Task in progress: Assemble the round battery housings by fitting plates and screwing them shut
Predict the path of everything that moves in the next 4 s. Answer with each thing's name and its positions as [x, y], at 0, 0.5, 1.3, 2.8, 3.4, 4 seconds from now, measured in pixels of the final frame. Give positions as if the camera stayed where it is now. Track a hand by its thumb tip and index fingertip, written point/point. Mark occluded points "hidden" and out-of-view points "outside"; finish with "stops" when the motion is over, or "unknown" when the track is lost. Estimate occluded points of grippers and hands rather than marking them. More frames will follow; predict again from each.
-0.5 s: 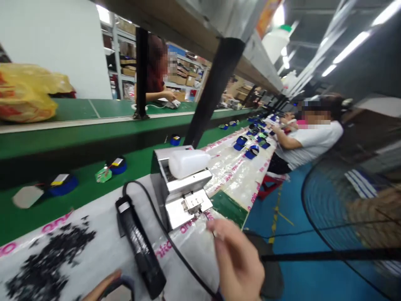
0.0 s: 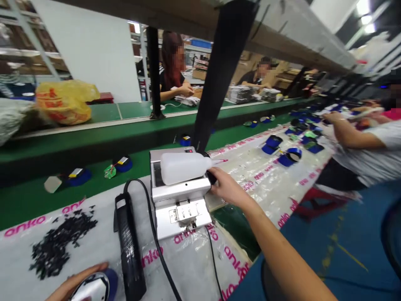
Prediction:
round blue battery housing: hidden [94, 298] outside outside outside outside
round black cover: [212, 176] [209, 255] outside outside outside outside
right hand: [202, 180]/[201, 169] [201, 267]/[193, 238] outside/[72, 299] outside outside/[67, 296] outside

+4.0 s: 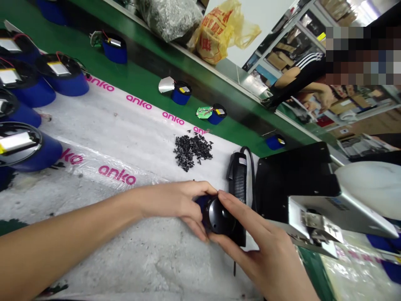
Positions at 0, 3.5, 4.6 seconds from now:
round blue battery housing: [208, 214] [244, 234] [250, 235]
round black cover: [221, 217] [255, 242] [259, 242]
black electric screwdriver: [238, 184] outside outside
left hand: [209, 222]/[225, 205] [260, 274]/[265, 233] [259, 275]/[266, 220]

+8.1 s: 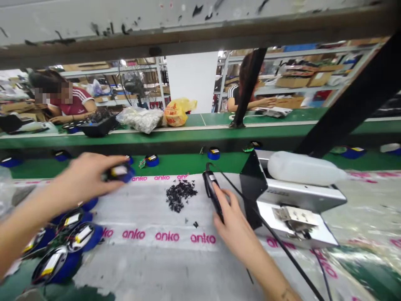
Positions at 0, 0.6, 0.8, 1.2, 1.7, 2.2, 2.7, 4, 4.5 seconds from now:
round blue battery housing: hidden [203, 241] [193, 242] [203, 233] [201, 236] [202, 239] [199, 236] [197, 236] [193, 228]
silver-backed round circuit plate: hidden hidden [188, 242] [198, 223] [203, 224] [205, 220] [196, 219] [202, 222] [205, 234]
right hand: [216, 214]/[212, 184] [192, 234]/[196, 228] [193, 240]/[180, 227] [202, 229]/[199, 225] [202, 234]/[197, 221] [204, 229]/[200, 217] [197, 227]/[193, 213] [202, 230]/[197, 211] [207, 243]/[200, 221]

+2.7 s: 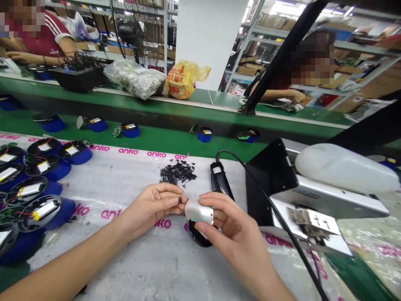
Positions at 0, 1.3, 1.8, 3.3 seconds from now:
round blue battery housing: [201, 233] [197, 230] [190, 218] [191, 223]
silver-backed round circuit plate: [199, 212] [207, 216] [207, 229] [193, 220]
left hand: [183, 199]/[183, 193] [202, 259]/[205, 197] [194, 238]/[201, 204] [191, 219]/[200, 204]
right hand: [199, 220]/[197, 204] [205, 224]/[202, 202] [207, 238]/[203, 213] [197, 229]/[190, 219]

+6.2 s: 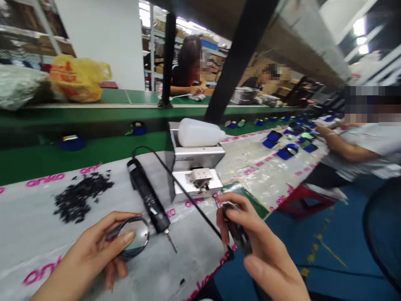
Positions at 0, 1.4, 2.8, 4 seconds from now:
black electric screwdriver: [148, 196] [148, 196] [148, 196] [144, 185]
round blue battery housing: hidden [121, 251] [117, 250] [107, 264]
round black cover: [237, 229] [147, 235] [126, 251] [110, 263]
right hand: [245, 250]/[223, 218] [153, 254]/[139, 221] [137, 261]/[114, 233] [142, 213]/[134, 192]

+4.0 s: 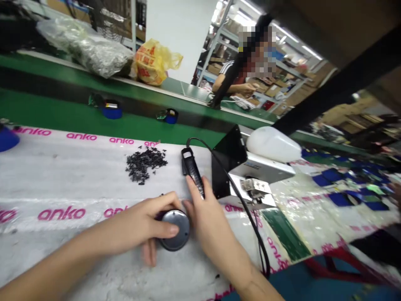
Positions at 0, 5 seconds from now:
black electric screwdriver: [192, 173] [278, 204]
round blue battery housing: [172, 229] [186, 226]
round black cover: [174, 229] [197, 229]
left hand: [186, 226]/[182, 220] [202, 259]/[205, 219]
right hand: [194, 198]/[190, 176] [331, 205]/[244, 182]

